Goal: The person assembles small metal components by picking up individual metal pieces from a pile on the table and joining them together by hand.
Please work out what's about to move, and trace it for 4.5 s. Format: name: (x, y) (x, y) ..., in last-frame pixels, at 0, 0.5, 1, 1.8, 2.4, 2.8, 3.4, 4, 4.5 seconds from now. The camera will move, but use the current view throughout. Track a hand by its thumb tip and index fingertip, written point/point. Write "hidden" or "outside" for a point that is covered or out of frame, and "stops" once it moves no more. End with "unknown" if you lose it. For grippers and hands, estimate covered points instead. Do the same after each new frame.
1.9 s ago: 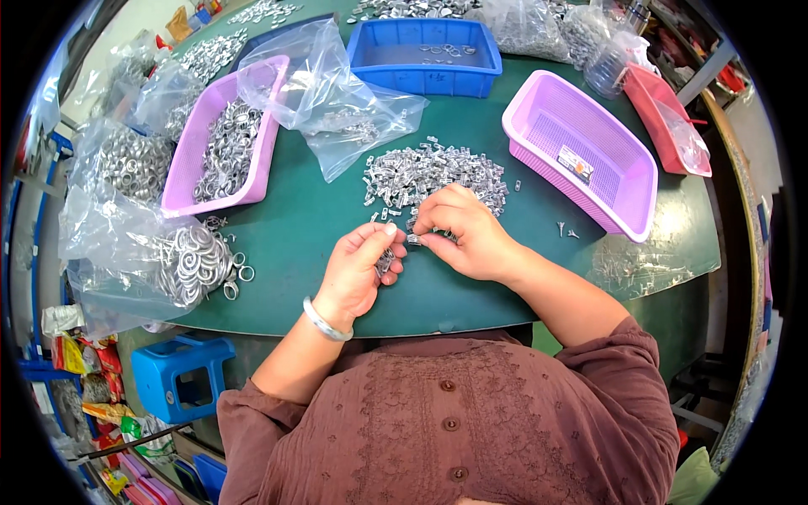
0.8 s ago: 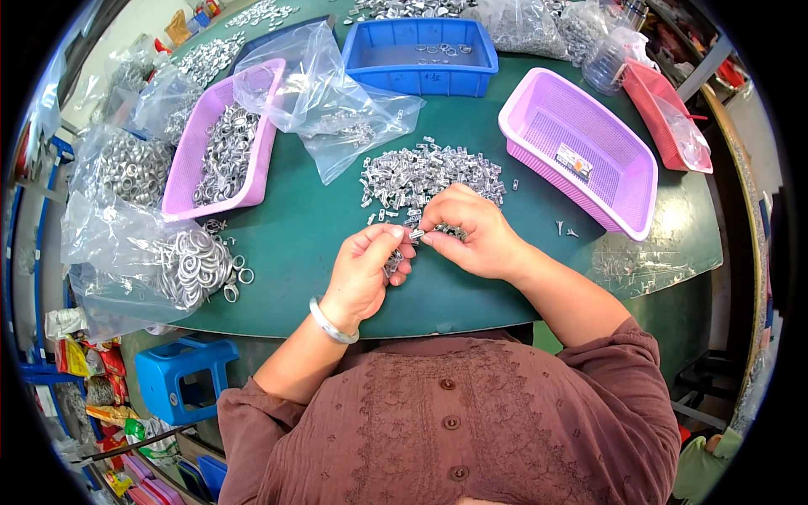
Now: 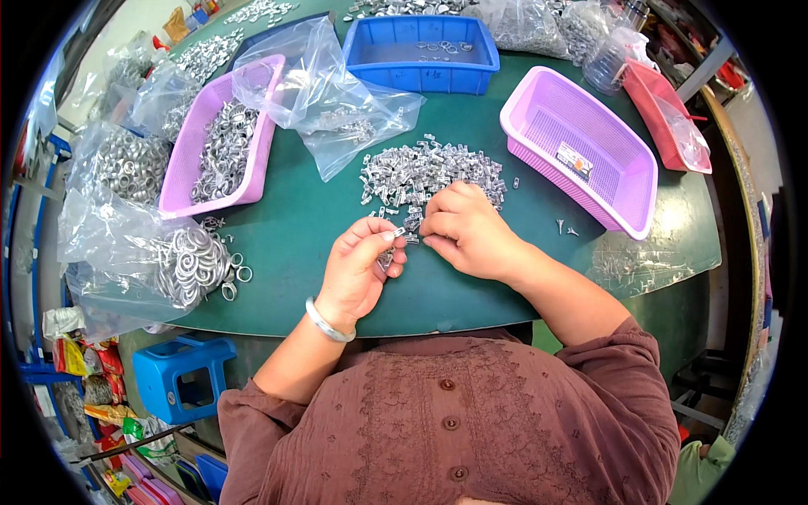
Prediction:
bunch of small metal clips: (386, 259) (379, 259) (392, 268) (393, 266) (396, 265) stops
left hand: (389, 234)/(394, 231) (377, 231)/(386, 231) (403, 235)/(407, 243) (402, 232)/(407, 242) (405, 230)/(410, 244) (407, 223)/(412, 238) (411, 220)/(417, 235) stops

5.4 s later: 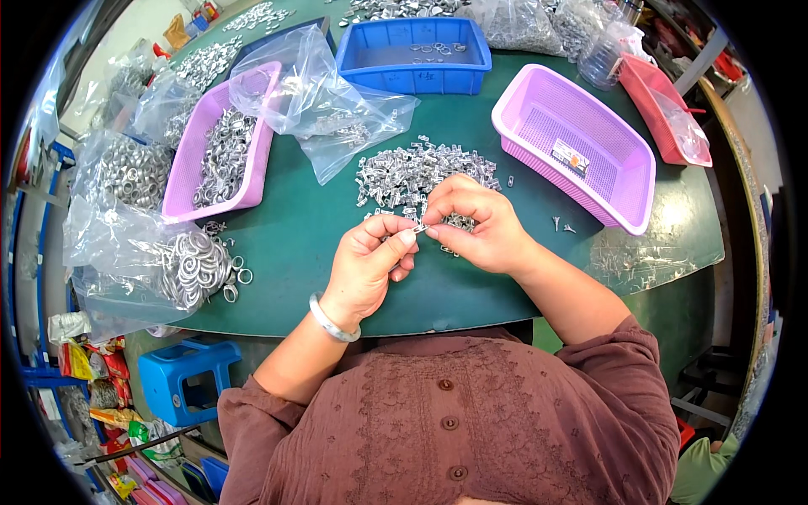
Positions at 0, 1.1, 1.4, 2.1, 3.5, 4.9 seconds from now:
bunch of small metal clips: hidden (360, 263) (373, 263) (379, 260) (360, 251) (382, 253)
left hand: (408, 231)/(412, 228) (367, 230)/(376, 230) (382, 231)/(391, 236) (388, 227)/(392, 237) (351, 221)/(363, 221) (388, 220)/(395, 219)
right hand: (436, 231)/(434, 221) (418, 233)/(417, 230) (422, 235)/(420, 230) (423, 237)/(420, 231) (416, 230)/(414, 221) (417, 233)/(418, 224)

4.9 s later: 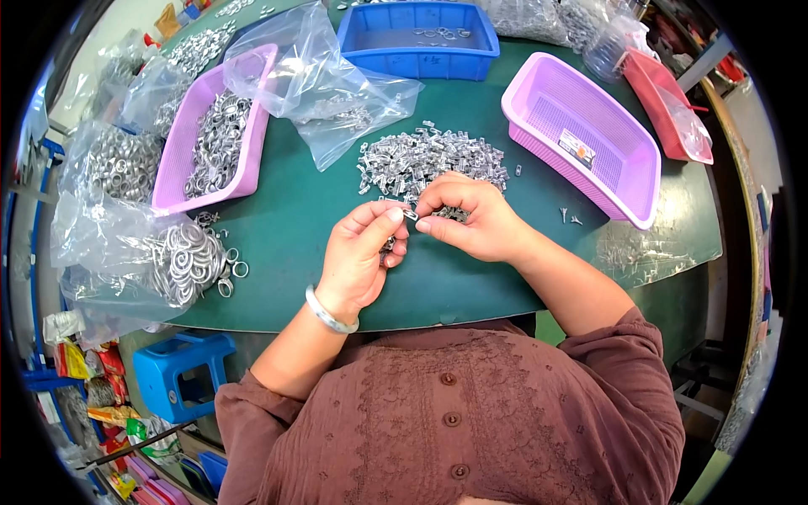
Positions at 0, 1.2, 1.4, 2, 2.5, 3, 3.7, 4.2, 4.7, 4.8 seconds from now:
bunch of small metal clips: (388, 246) (389, 254) (389, 254) (349, 246) (370, 261) (382, 262) (387, 263) (375, 248) (239, 59) (264, 65)
left hand: (394, 211)/(401, 211) (399, 220)/(404, 223) (399, 219)/(403, 223) (340, 222)/(343, 217) (373, 222)/(383, 234) (390, 229)/(395, 237) (394, 227)/(400, 235) (372, 212)/(379, 216) (232, 32)/(247, 36) (247, 23)/(266, 32)
right hand: (425, 225)/(426, 216) (430, 223)/(430, 215) (429, 224)/(430, 216) (411, 241)/(415, 228) (414, 232)/(414, 224) (421, 235)/(420, 228) (425, 235)/(425, 222) (425, 235)/(420, 220) (417, 211)/(415, 201) (426, 196)/(422, 188)

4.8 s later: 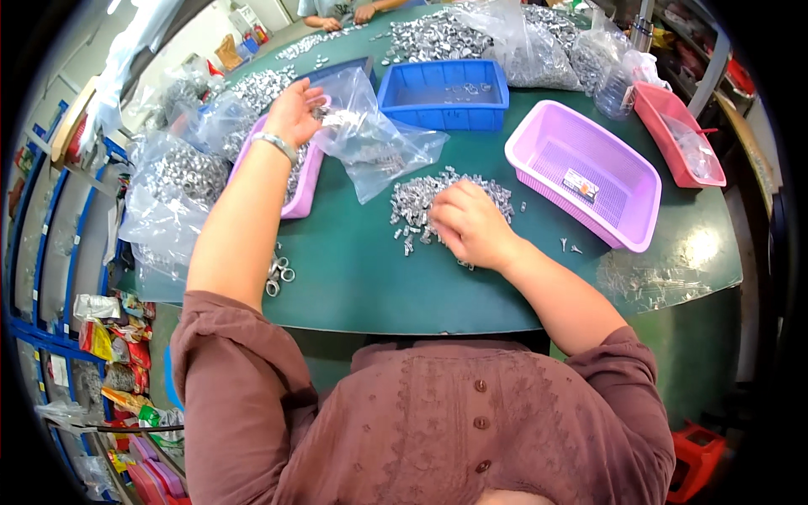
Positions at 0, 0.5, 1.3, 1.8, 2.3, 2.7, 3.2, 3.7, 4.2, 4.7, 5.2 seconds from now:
small metal clip: hidden hidden hidden hidden (415, 241) (415, 241) (418, 242) (416, 242) (391, 237) hidden hidden
left hand: (307, 78)/(322, 86) (388, 238)/(388, 216) (398, 237)/(399, 227) (400, 248)/(400, 239) (407, 248)/(409, 241) (405, 242)/(409, 239) (408, 243)/(411, 245) (409, 247)/(411, 241) (387, 233)/(391, 225) (397, 239)/(404, 234) (407, 242)/(414, 243)
right hand: (441, 224)/(437, 217) (453, 231)/(446, 218) (431, 235)/(429, 232) (429, 249)/(427, 240) (427, 248)/(427, 235) (428, 247)/(428, 239) (426, 247)/(424, 236) (427, 248)/(427, 237) (439, 249)/(435, 240) stops

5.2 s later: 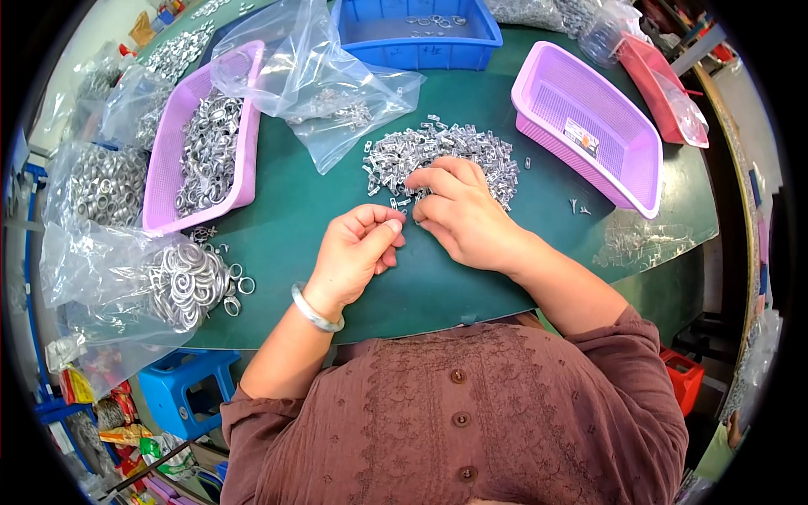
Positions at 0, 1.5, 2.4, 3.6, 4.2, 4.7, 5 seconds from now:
left hand: (395, 221)/(403, 219) (396, 219)/(396, 215) (391, 214)/(397, 221) (400, 224)/(405, 218) (361, 210)/(375, 205) (376, 207)/(381, 209) (384, 209)/(390, 212)
right hand: (430, 221)/(426, 217) (431, 214)/(434, 209) (428, 224)/(428, 216) (425, 224)/(424, 214) (432, 213)/(426, 199) (420, 218)/(418, 215) (425, 216)/(423, 210)

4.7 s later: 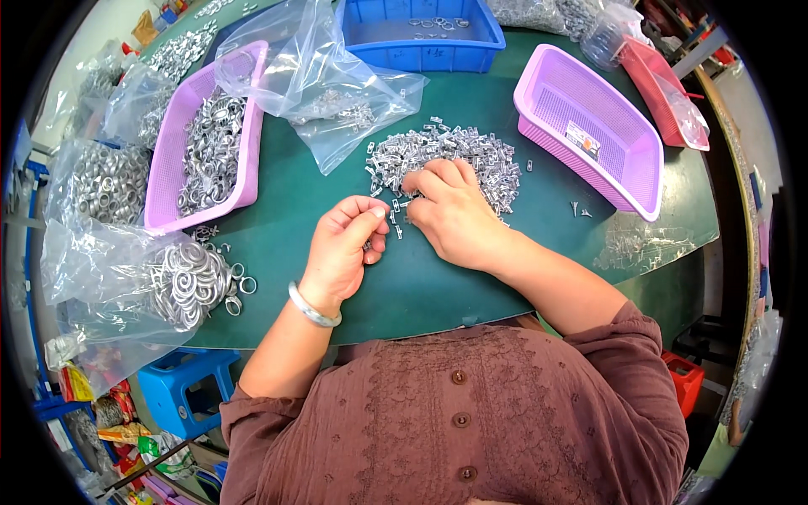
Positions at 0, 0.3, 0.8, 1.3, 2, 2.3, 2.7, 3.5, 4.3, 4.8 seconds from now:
small metal clip: hidden hidden (396, 209) (400, 218) (385, 211) (382, 210) (374, 209) hidden hidden hidden
small metal clip: hidden hidden hidden hidden hidden hidden (408, 215) (403, 215) (374, 211) hidden
few small metal clips: (367, 245) hidden hidden hidden hidden hidden (370, 234) (380, 249) (369, 237) (349, 227)
left hand: (379, 208)/(384, 209) (387, 210)/(393, 213) (393, 211)/(395, 219) (388, 211)/(395, 211) (370, 203)/(386, 200) (366, 202)/(384, 199) (361, 199)/(377, 200) (389, 214)/(400, 225) (361, 211)/(373, 210) (346, 195)/(359, 198)
right hand: (423, 220)/(421, 216) (428, 217)/(426, 211) (421, 231)/(417, 222) (417, 230)/(422, 217) (409, 242)/(412, 226) (408, 233)/(416, 227) (425, 219)/(426, 213) (423, 218)/(423, 212) (420, 221)/(421, 213) (401, 214)/(394, 205)

